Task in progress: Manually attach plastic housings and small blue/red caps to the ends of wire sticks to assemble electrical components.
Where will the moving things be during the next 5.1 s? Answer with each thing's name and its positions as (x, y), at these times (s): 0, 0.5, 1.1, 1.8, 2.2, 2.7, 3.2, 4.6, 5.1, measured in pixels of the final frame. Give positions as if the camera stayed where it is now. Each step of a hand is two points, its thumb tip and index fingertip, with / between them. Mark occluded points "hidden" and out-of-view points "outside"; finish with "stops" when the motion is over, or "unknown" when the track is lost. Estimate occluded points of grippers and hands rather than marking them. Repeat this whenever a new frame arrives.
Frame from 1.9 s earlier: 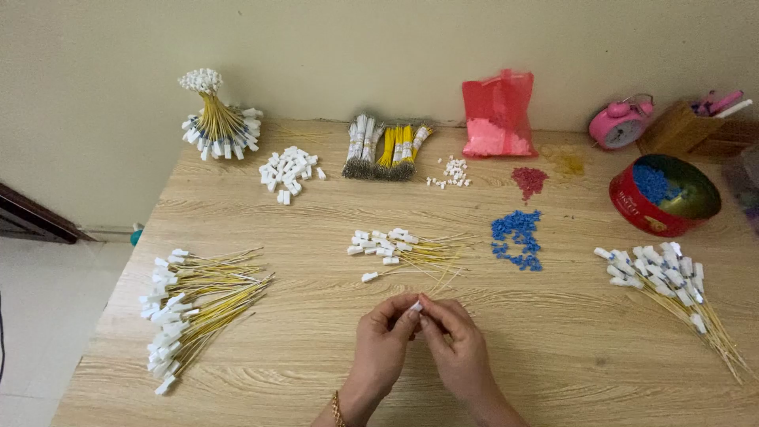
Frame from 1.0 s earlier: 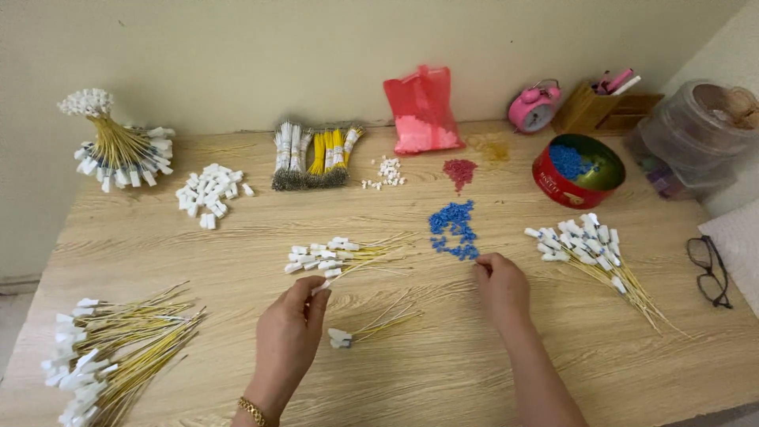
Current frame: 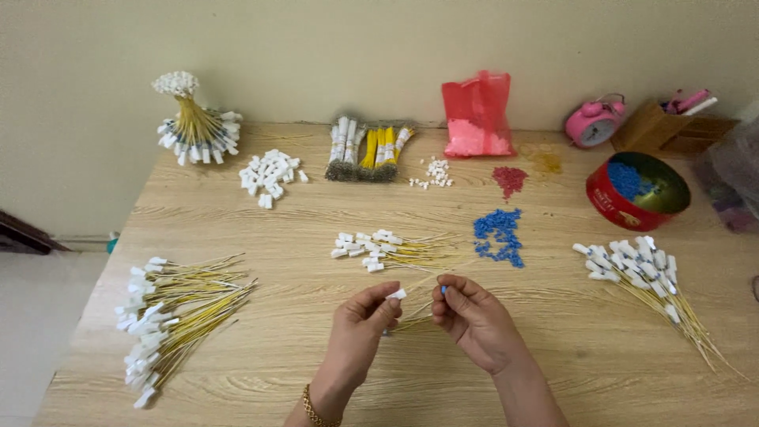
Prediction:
wire pair with white housing: (415, 286) (430, 277) (420, 273) (420, 283) (423, 289) (418, 287) (408, 296) hidden hidden
wire pair with white housing: (401, 267) (401, 267) (401, 267) (401, 267) (401, 267) (401, 267) (399, 266) (409, 277) (415, 285)
small blue cap: (444, 288) (423, 294) (419, 295) (414, 297) (417, 295) (405, 294) hidden hidden hidden
left hand: (395, 301)/(399, 287) (398, 306)/(401, 289) (410, 312)/(414, 299) (409, 309)/(413, 298) (410, 305)/(417, 298) (399, 303)/(402, 291) (378, 283)/(377, 273) (397, 299)/(401, 288) (403, 302)/(406, 291)
right hand: (454, 290)/(442, 281) (432, 297)/(423, 290) (420, 300)/(412, 291) (416, 307)/(410, 294) (419, 305)/(413, 290) (440, 290)/(436, 276) (491, 257)/(496, 254) (410, 289)/(403, 284) (410, 309)/(403, 287)

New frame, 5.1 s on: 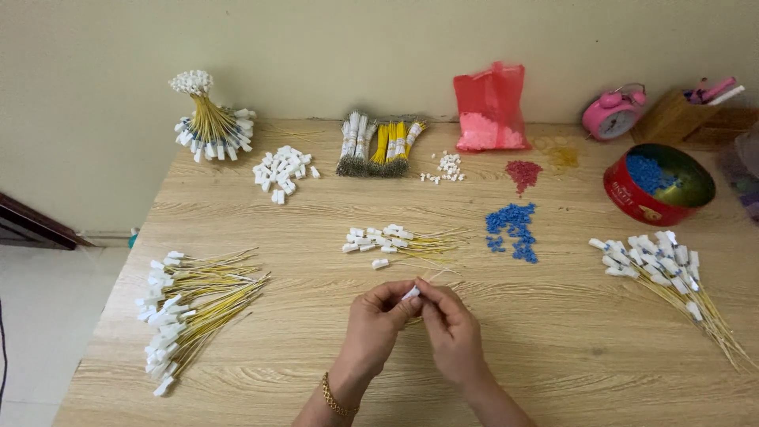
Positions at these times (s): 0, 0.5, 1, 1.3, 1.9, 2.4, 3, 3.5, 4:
wire pair with white housing: (407, 261) (407, 261) (407, 267) (414, 280) (429, 271) (419, 291) (419, 296) (419, 296) hidden
small blue cap: (416, 288) (402, 298) (402, 298) hidden hidden hidden hidden hidden hidden
small blue cap: hidden hidden hidden (434, 284) (419, 290) hidden hidden hidden hidden
left hand: (416, 298)/(418, 287) (390, 296)/(384, 276) (383, 271)/(378, 265) (401, 288)/(400, 281) (420, 301)/(422, 289) (400, 291)/(399, 282) (388, 256)/(388, 249) (381, 251)/(388, 242) (377, 271)/(391, 262)
right hand: (422, 305)/(415, 283) (508, 251)/(513, 244) (496, 254)/(502, 255) (436, 289)/(431, 279) (427, 294)/(418, 286) (459, 275)/(457, 260) (508, 260)/(516, 259) (514, 263)/(520, 263) (511, 274)/(524, 267)

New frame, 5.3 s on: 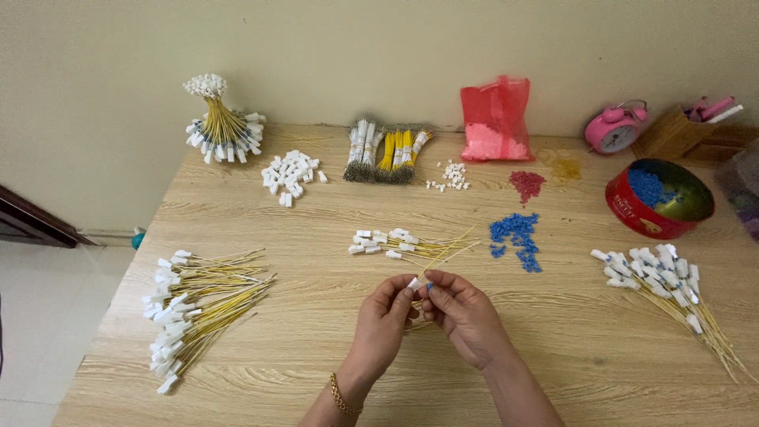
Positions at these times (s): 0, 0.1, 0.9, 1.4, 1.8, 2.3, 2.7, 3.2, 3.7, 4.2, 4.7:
wire pair with white housing: (435, 262) (436, 262) (438, 265) (436, 265) (440, 272) (431, 286) (440, 274) (432, 279) (431, 296) hidden hidden
wire pair with white housing: (416, 262) (416, 262) (416, 262) (416, 262) (416, 262) (416, 262) (416, 262) (416, 262) (416, 262) (418, 264) (413, 279)
left hand: (410, 291)/(419, 283) (410, 291)/(419, 283) (415, 296)/(423, 287) (415, 295)/(422, 287) (422, 297)/(428, 290) (413, 294)/(422, 286) (418, 292)/(424, 283) (416, 289)/(422, 281) (396, 281)/(398, 272) (391, 270)/(393, 258) (402, 282)/(400, 280)
right hand: (436, 290)/(428, 277) (437, 289)/(430, 276) (447, 285)/(432, 284) (446, 283)/(438, 287) (432, 284)/(430, 283) (425, 295)/(420, 286) (426, 294)/(423, 280) (425, 305)/(424, 279) (495, 258)/(505, 259) (500, 272)/(507, 270) (471, 281)/(471, 279)

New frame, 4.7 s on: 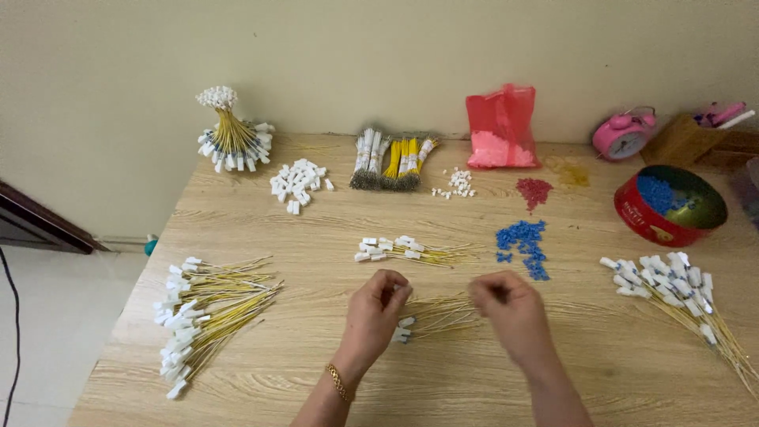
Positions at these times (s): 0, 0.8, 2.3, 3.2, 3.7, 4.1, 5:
wire pair with white housing: (419, 287) (449, 273) (429, 297) (429, 297) hidden hidden hidden
wire pair with white housing: hidden hidden hidden hidden (432, 257) (443, 255) (458, 270)
small blue cap: hidden hidden (489, 315) hidden hidden (452, 285) hidden
left hand: (407, 290)/(406, 288) (427, 306)/(433, 290) (401, 261)/(405, 251) (409, 257)/(414, 251) (408, 261)/(413, 253) (420, 286)/(426, 268) (435, 309)/(442, 297)
right hand: (477, 290)/(477, 288) (438, 299)/(432, 289) (506, 277)/(507, 271) (500, 299)/(496, 293) (469, 289)/(461, 283) (459, 292)/(452, 282) (448, 301)/(442, 292)

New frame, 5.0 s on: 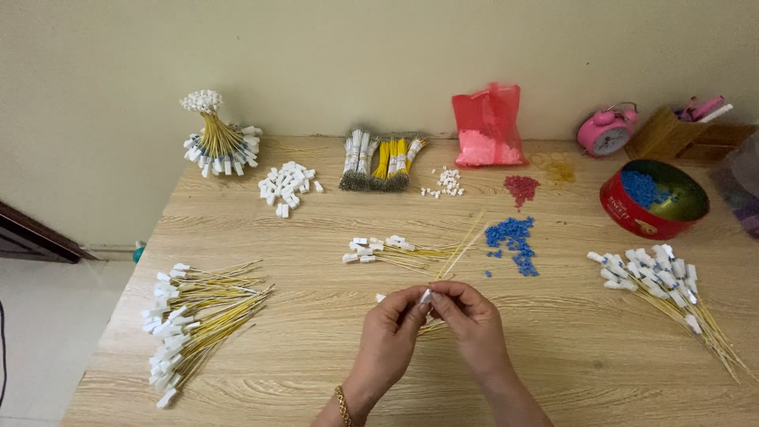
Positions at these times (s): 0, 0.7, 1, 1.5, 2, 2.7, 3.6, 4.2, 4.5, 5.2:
wire pair with white housing: (448, 266) (434, 284) (418, 294) (419, 294) hidden hidden hidden hidden hidden hidden
wire pair with white housing: hidden hidden (430, 244) (431, 243) (418, 224) (432, 256) (420, 296) (417, 290) (417, 290) hidden
wire pair with white housing: hidden hidden hidden hidden hidden hidden hidden (420, 245) (423, 247) (419, 279)
left hand: (426, 306)/(433, 294) (415, 294)/(418, 286) (386, 296)/(391, 294) (407, 245)/(408, 236) (406, 250)/(408, 245) (420, 305)/(427, 286) (389, 302)/(391, 293) (397, 243)/(398, 231) (397, 245)/(402, 241) (410, 286)/(419, 269)
right hand: (440, 298)/(433, 288) (434, 299)/(428, 282) (483, 274)/(492, 267) (492, 269)/(491, 269) (464, 271)/(459, 266) (431, 290)/(423, 282) (480, 267)/(481, 257) (487, 257)/(492, 256) (482, 268)/(476, 260) (427, 286)/(422, 277)

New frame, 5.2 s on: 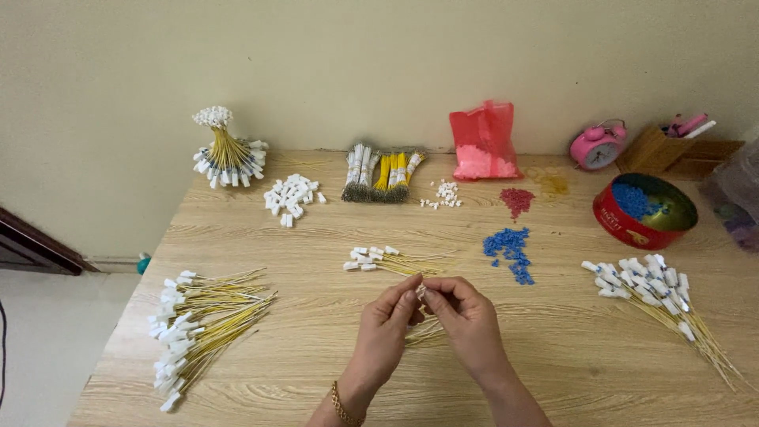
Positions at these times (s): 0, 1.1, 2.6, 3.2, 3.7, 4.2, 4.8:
wire pair with white housing: (422, 288) (439, 271) (422, 299) hidden hidden hidden hidden
wire pair with white housing: hidden hidden (421, 259) (435, 261) (428, 265) (432, 281) (423, 304)
small blue cap: hidden hidden hidden (424, 295) (422, 297) (421, 299) (414, 322)
left hand: (413, 295)/(422, 278) (427, 311)/(431, 295) (404, 243)/(403, 240) (420, 305)/(427, 297) (425, 312)/(432, 300) (417, 304)/(418, 296) (374, 252)/(376, 241)
right hand: (430, 294)/(425, 286) (437, 304)/(428, 293) (488, 269)/(479, 266) (432, 298)/(427, 292) (433, 303)/(428, 297) (439, 292)/(433, 287) (482, 256)/(492, 260)

